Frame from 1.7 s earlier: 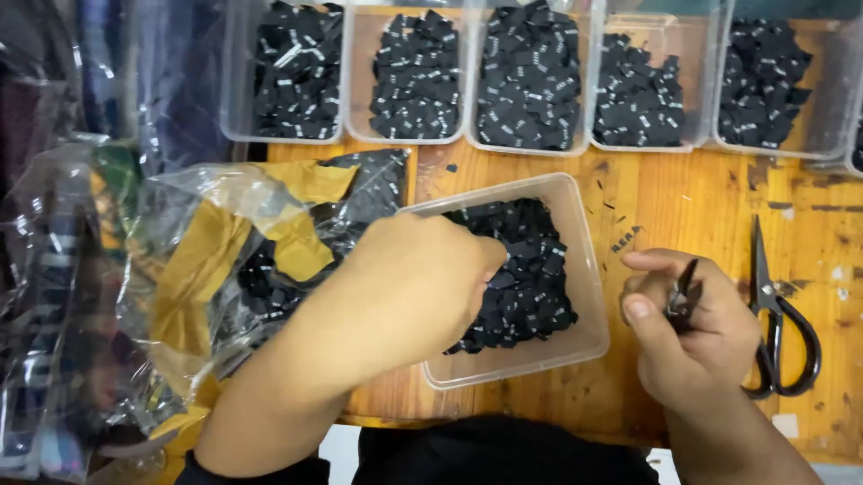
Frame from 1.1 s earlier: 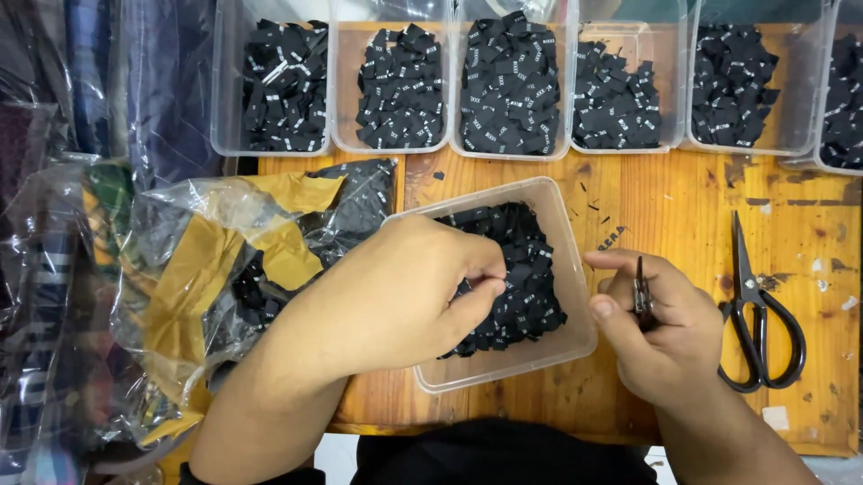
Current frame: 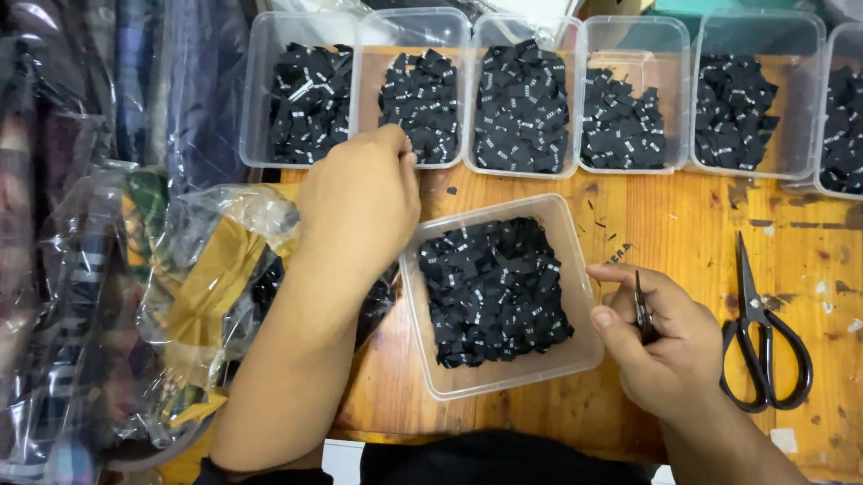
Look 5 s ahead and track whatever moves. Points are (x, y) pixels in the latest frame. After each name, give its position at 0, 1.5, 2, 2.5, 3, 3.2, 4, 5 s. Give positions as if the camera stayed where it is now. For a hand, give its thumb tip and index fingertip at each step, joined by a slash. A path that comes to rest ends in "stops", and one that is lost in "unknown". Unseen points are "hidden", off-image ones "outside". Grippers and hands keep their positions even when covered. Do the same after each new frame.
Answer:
small black thread snips: (643, 310) (653, 318) (646, 313) (629, 338) (627, 335) (624, 339) (652, 322) (671, 308)
black XXXL size label: hidden hidden hidden (565, 326) (568, 333) (573, 324) (614, 313) (616, 295)
black L size label: hidden hidden hidden (562, 287) (571, 288) (576, 283) (575, 298) hidden
left hand: (403, 157)/(398, 170) (439, 265)/(461, 257) (492, 280)/(513, 261) (556, 311)/(564, 281) (565, 314)/(578, 272) (571, 311)/(581, 269) (562, 312)/(566, 280) (608, 296)/(617, 293)
right hand: (602, 308)/(598, 274) (608, 316)/(605, 279) (605, 311)/(601, 278) (581, 334)/(582, 323) (584, 334)/(592, 346) (574, 345)/(581, 342) (614, 320)/(600, 317) (618, 301)/(628, 300)

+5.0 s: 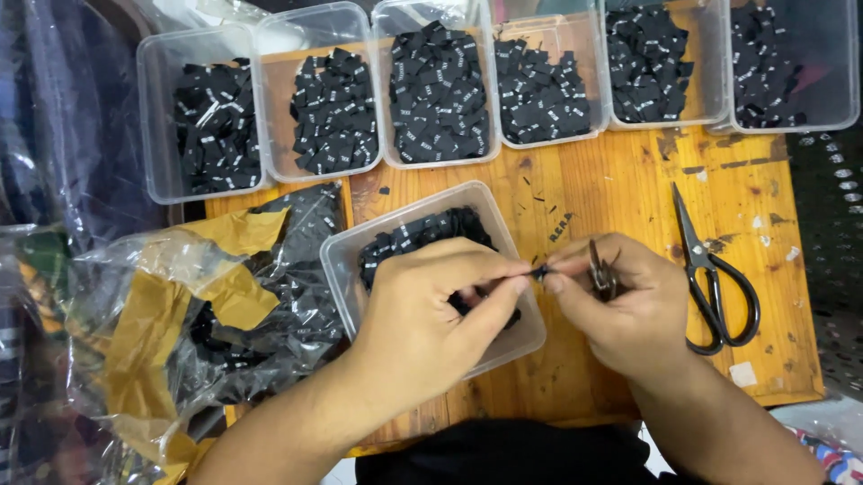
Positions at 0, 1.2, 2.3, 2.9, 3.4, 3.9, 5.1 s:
small black thread snips: (601, 273) (637, 288) (603, 269) (595, 290) (600, 274) (593, 288) (599, 264)
black XXXL size label: (541, 272) (577, 298) (550, 291) (542, 271) (537, 265) (534, 278) (542, 290)
black L size label: hidden (531, 277) hidden hidden hidden (513, 251) (522, 273)
left hand: (521, 279)/(531, 274) (511, 271)/(513, 287) (536, 292)/(539, 275) (537, 291)/(539, 295) (492, 273)/(496, 277) (531, 286)/(535, 275) (513, 276)/(536, 303)
right hand: (552, 275)/(560, 272) (580, 289)/(592, 297) (559, 303)/(563, 293) (541, 302)/(551, 289) (551, 282)/(555, 267) (540, 295)/(560, 285) (559, 276)/(553, 280)

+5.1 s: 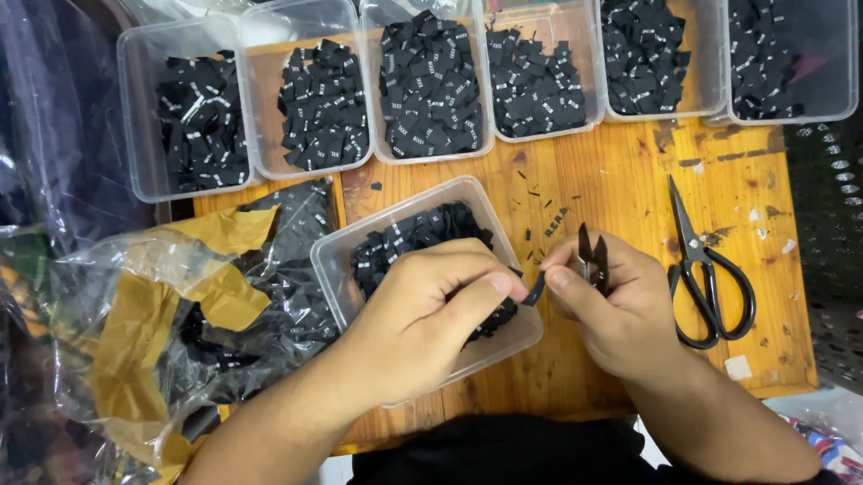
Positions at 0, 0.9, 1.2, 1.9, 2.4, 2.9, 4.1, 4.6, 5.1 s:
small black thread snips: (593, 261) (589, 285) (587, 277) (585, 279) (578, 277) (552, 300) (540, 306) (541, 310) (545, 313)
black XXXL size label: (535, 288) (532, 288) (530, 279) (536, 298) (540, 301) (513, 286) (515, 290) (516, 296) (516, 299)
black L size label: (515, 272) (509, 263) (511, 258) (519, 273) (525, 274) (501, 256) (504, 261) (507, 272) (508, 278)
left hand: (505, 276)/(529, 303) (524, 298)/(522, 297) (524, 289)/(523, 295) (532, 308)/(526, 304) (533, 307)/(537, 304) (507, 290)/(510, 296) (509, 292)/(510, 309) (509, 293)/(510, 307) (509, 298)/(507, 316)
right hand: (553, 273)/(547, 278) (544, 291)/(544, 292) (557, 291)/(544, 276) (546, 295)/(549, 296) (565, 304)/(541, 287) (568, 314)/(530, 321) (555, 327)/(518, 327) (551, 333)/(520, 316) (551, 336)/(522, 317)

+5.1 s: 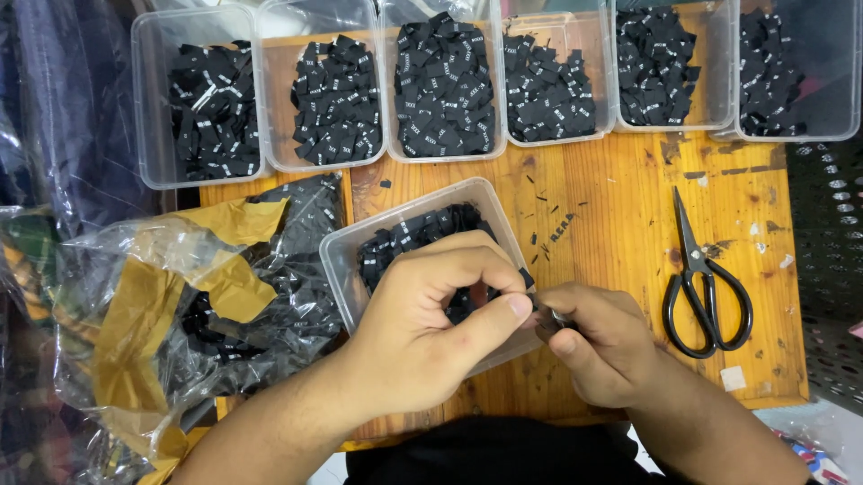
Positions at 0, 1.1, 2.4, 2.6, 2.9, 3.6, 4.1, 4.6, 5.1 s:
small black thread snips: (554, 315) (554, 305) (598, 301) (596, 303) (602, 288) (564, 293) (556, 302) stops
black XXXL size label: (533, 299) (536, 295) (546, 310) (545, 317) (547, 313) (534, 287) (544, 301) stops
black L size label: (526, 278) (521, 265) (529, 284) (532, 294) (534, 290) (517, 260) (530, 270) (535, 271) (537, 272)
left hand: (526, 298)/(523, 315) (527, 298)/(528, 296) (544, 319)/(536, 314) (552, 325)/(545, 323) (548, 322)/(541, 323) (523, 285)/(523, 295) (531, 307)/(534, 303) (535, 306)/(538, 307) (538, 304)/(537, 305)
right hand: (561, 338)/(530, 318) (569, 324)/(536, 323) (567, 341)/(553, 301) (553, 318)/(548, 313) (559, 305)/(551, 306) (585, 306)/(531, 305) (578, 317)/(533, 321) (576, 317)/(532, 327) (572, 319)/(536, 331)

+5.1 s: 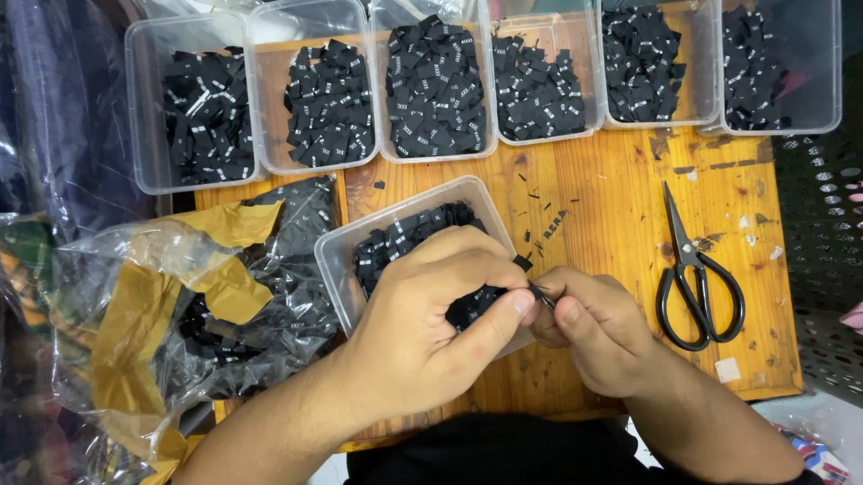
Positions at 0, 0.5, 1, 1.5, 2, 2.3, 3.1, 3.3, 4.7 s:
small black thread snips: (543, 296) (543, 296) (544, 297) (544, 297) (570, 288) (592, 287) (612, 256) (613, 255) (603, 263)
black XXXL size label: (534, 291) (534, 290) (533, 290) (535, 290) (536, 288) (538, 293) (548, 278) stops
black L size label: (523, 263) (523, 262) (523, 262) (523, 263) (521, 260) (520, 268) (523, 267) (520, 258) (535, 302)
left hand: (525, 294)/(524, 295) (525, 294)/(525, 299) (523, 294)/(527, 298) (525, 292)/(528, 296) (524, 293)/(526, 289) (527, 296)/(527, 303) (508, 274)/(532, 299) (507, 273)/(529, 287) (523, 299)/(546, 295)
right hand: (561, 310)/(527, 324) (561, 309)/(530, 325) (563, 309)/(531, 325) (562, 310)/(531, 326) (586, 295)/(538, 302) (552, 304)/(547, 288) (575, 273)/(566, 285) (574, 272)/(567, 282) (558, 281)/(551, 279)

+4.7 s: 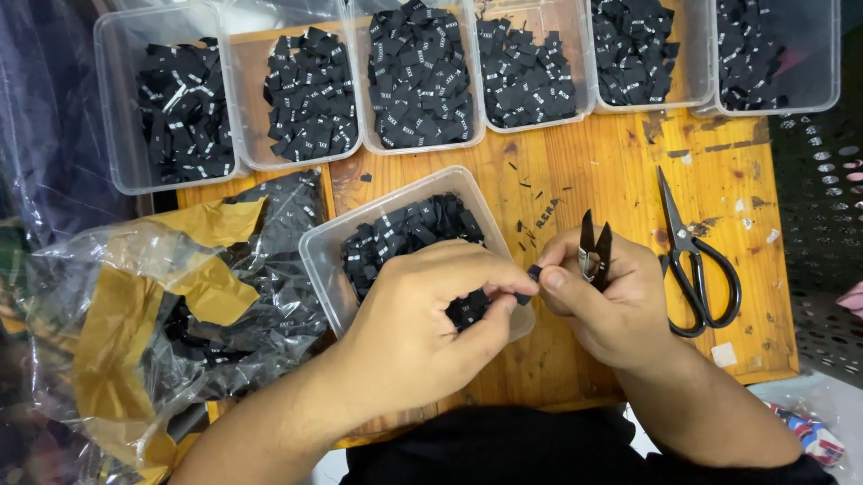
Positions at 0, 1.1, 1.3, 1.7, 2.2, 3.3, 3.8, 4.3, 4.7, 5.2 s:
small black thread snips: (593, 253) (592, 251) (591, 249) (586, 260) (598, 249) (577, 275) (569, 278) (573, 278) (576, 270) (584, 275)
black XXXL size label: (535, 272) (536, 271) (536, 269) (534, 261) (548, 236) (529, 286) (527, 291) (532, 302) (515, 292) (518, 291)
left hand: (510, 294)/(533, 290) (510, 294)/(532, 286) (502, 291)/(532, 283) (494, 284)/(538, 282) (499, 294)/(563, 245) (520, 289)/(524, 292) (525, 298)/(534, 283) (531, 312)/(537, 285) (522, 301)/(526, 281) (521, 301)/(521, 283)
right hand: (548, 273)/(541, 271) (553, 274)/(541, 269) (552, 274)/(540, 265) (541, 280)/(533, 271) (559, 269)/(544, 255) (538, 292)/(535, 286) (537, 292)/(537, 295) (549, 302)/(550, 309) (552, 301)/(532, 287) (537, 291)/(533, 287)

